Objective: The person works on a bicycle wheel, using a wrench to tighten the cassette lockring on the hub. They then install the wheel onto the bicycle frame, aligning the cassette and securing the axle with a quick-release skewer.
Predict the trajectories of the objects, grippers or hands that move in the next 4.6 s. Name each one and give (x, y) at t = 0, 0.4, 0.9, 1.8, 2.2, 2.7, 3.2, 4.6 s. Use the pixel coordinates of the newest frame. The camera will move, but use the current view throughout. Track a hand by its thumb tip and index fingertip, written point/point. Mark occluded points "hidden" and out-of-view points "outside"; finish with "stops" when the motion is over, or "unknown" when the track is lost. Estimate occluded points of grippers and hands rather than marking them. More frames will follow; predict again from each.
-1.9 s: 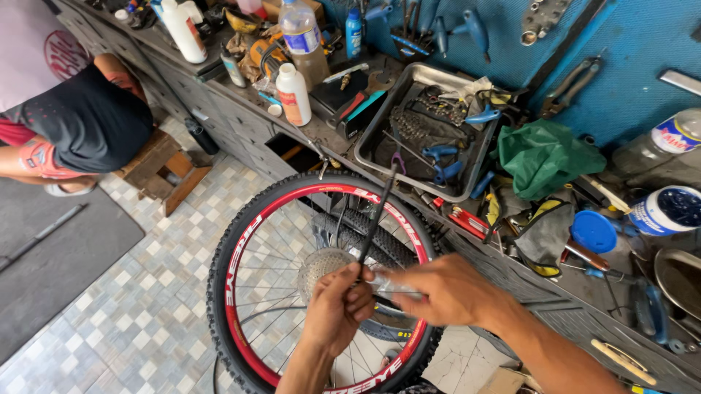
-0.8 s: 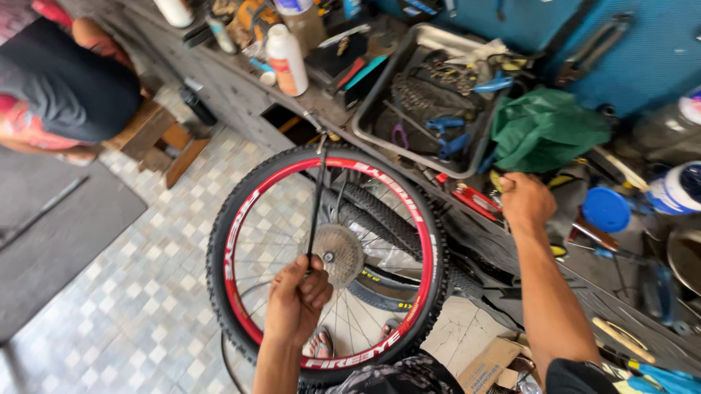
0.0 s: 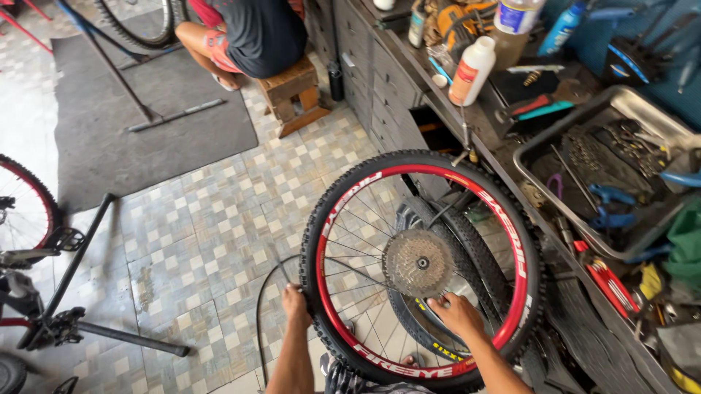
red-rimmed bicycle wheel with knobby tire and cassette: (421, 269) (424, 266) (404, 298) (354, 332) (341, 325) (294, 331) (235, 351) (155, 344)
black quick-release skewer: (283, 268) (290, 269) (268, 337) (244, 337) (241, 334) (184, 351) (140, 379) outside
left hand: (286, 280)/(297, 283) (291, 282)/(298, 289) (271, 351)/(279, 352) (260, 349)/(269, 346) (262, 344)/(270, 340) (210, 356)/(217, 349) (165, 378)/(173, 372) (2, 391)/(25, 378)
right hand: (431, 301)/(445, 301) (436, 304)/(452, 303) (426, 330)/(440, 328) (380, 325)/(391, 327) (372, 320)/(384, 321) (324, 317)/(335, 317) (262, 305)/(276, 319) (163, 320)/(181, 345)

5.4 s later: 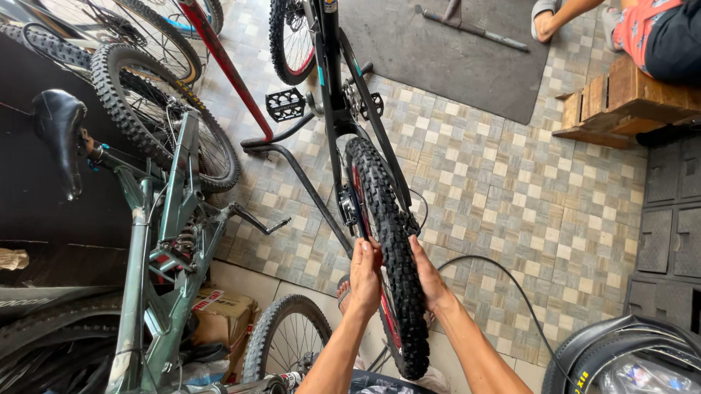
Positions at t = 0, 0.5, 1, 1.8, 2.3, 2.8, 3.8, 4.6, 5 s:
red-rimmed bicycle wheel with knobby tire and cassette: (386, 254) (375, 237) (374, 227) (387, 216) (388, 214) (388, 219) (388, 246) (386, 226) (383, 228)
black quick-release skewer: (359, 217) (352, 191) (345, 175) hidden hidden hidden (334, 151) (318, 243) (319, 244)
left hand: (364, 241)/(376, 248) (353, 218)/(366, 224) (348, 199)/(361, 195) (351, 171)/(368, 178) (345, 165)/(361, 174) (350, 166)/(366, 176) (324, 191)/(334, 191) (294, 260)/(294, 264) (296, 257)/(293, 261)
right hand: (414, 239)/(386, 253) (421, 230)/(424, 207) (404, 236)/(395, 213) (407, 246)/(401, 226) (402, 243)/(399, 221) (406, 235)/(399, 208) (405, 266)/(397, 254) (406, 261)/(399, 255) (398, 268)/(395, 269)

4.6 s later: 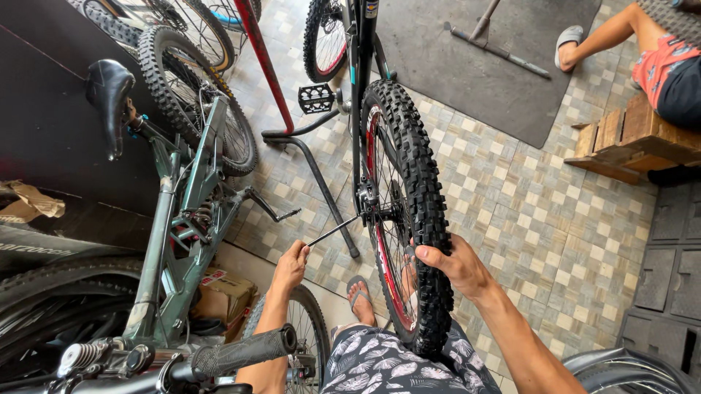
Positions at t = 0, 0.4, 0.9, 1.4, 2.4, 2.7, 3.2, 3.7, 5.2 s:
red-rimmed bicycle wheel with knobby tire and cassette: (405, 217) (404, 216) (402, 213) (407, 217) (406, 219) (403, 220) (404, 220) (405, 220) (384, 214)
black quick-release skewer: (332, 232) (333, 233) (329, 224) (335, 228) (356, 224) (356, 225) (359, 225) (358, 223) hidden
left hand: (307, 246)/(306, 251) (309, 242)/(306, 247) (304, 229)/(304, 226) (308, 231)/(309, 224) (343, 225)/(345, 224) (343, 222)/(345, 232) (350, 224)/(354, 231) (351, 225)/(353, 227) (356, 198)/(390, 204)
right hand: (422, 252)/(415, 247) (416, 254)/(411, 258) (419, 245)/(413, 245) (426, 222)/(412, 225) (423, 219)/(407, 226) (421, 221)/(405, 231) (421, 224)/(405, 231) (420, 224)/(402, 233) (417, 211)/(412, 209)

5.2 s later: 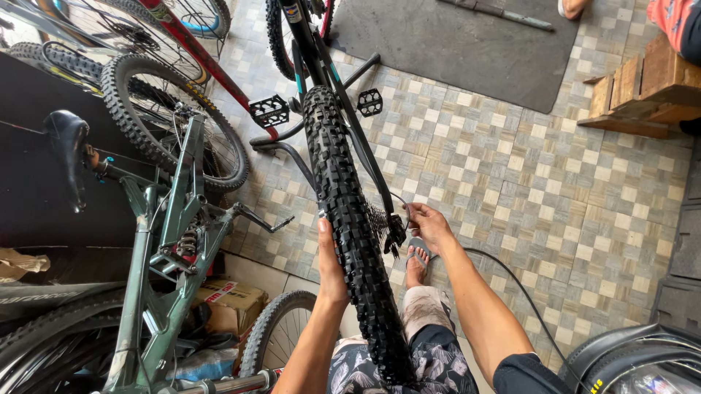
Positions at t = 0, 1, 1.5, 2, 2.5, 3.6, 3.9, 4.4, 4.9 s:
left hand: (319, 222)/(361, 219) (330, 222)/(376, 222) stops
right hand: (410, 210)/(405, 209) (403, 218)/(402, 219) (400, 211)/(410, 229) (400, 204)/(411, 204) (412, 196)/(409, 206) (402, 202)/(405, 206) (404, 199)/(405, 204) (405, 202)/(403, 209) (398, 214)/(399, 221)

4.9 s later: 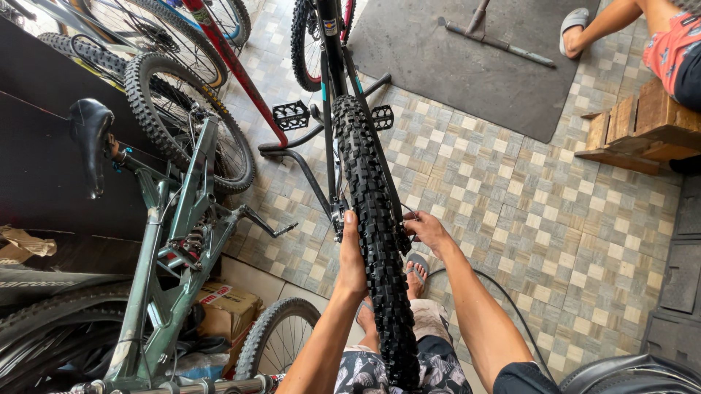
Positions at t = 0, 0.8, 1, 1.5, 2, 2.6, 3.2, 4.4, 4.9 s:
red-rimmed bicycle wheel with knobby tire and cassette: (375, 239) (376, 237) (376, 237) (374, 236) (376, 235) (374, 235) (383, 233) (398, 234) (398, 234)
left hand: (347, 214)/(390, 221) (348, 213)/(390, 216) (349, 213)/(391, 217) (347, 211)/(390, 217) (348, 209)/(390, 216) (346, 207)/(390, 217) (352, 206)/(368, 219) (348, 247)/(352, 246) (347, 250)/(352, 237)
right hand: (405, 219)/(405, 227) (406, 214)/(406, 225) (406, 214)/(408, 229) (405, 222)/(406, 224) (404, 216)/(407, 234) (404, 219)/(407, 232) (413, 219)/(409, 225) (424, 220)/(415, 222) (421, 232)/(416, 240)

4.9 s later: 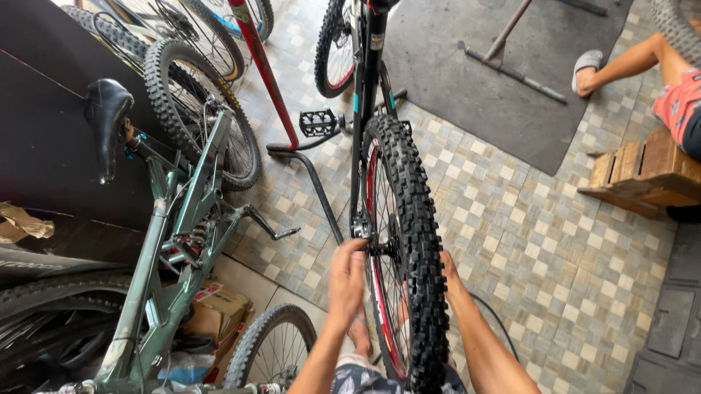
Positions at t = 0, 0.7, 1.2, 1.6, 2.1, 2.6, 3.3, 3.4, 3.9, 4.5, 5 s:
red-rimmed bicycle wheel with knobby tire and cassette: (405, 250) (391, 250) (384, 248) (389, 251) (397, 255) stops
left hand: (359, 262)/(365, 249) (397, 269)/(419, 249) (386, 259)/(410, 251) (392, 259)/(411, 253) (406, 262)/(419, 248) (346, 235)/(359, 245) (351, 246)/(357, 256) (350, 245)/(357, 256) (350, 248)/(352, 256) stops
right hand: (428, 250)/(423, 258) (429, 240)/(423, 252) (419, 241)/(420, 234) (413, 240)/(414, 251) (419, 245)/(416, 248) (428, 236)/(421, 241) (421, 246)/(412, 242) (420, 245)/(412, 241) (418, 243)/(419, 249) stops

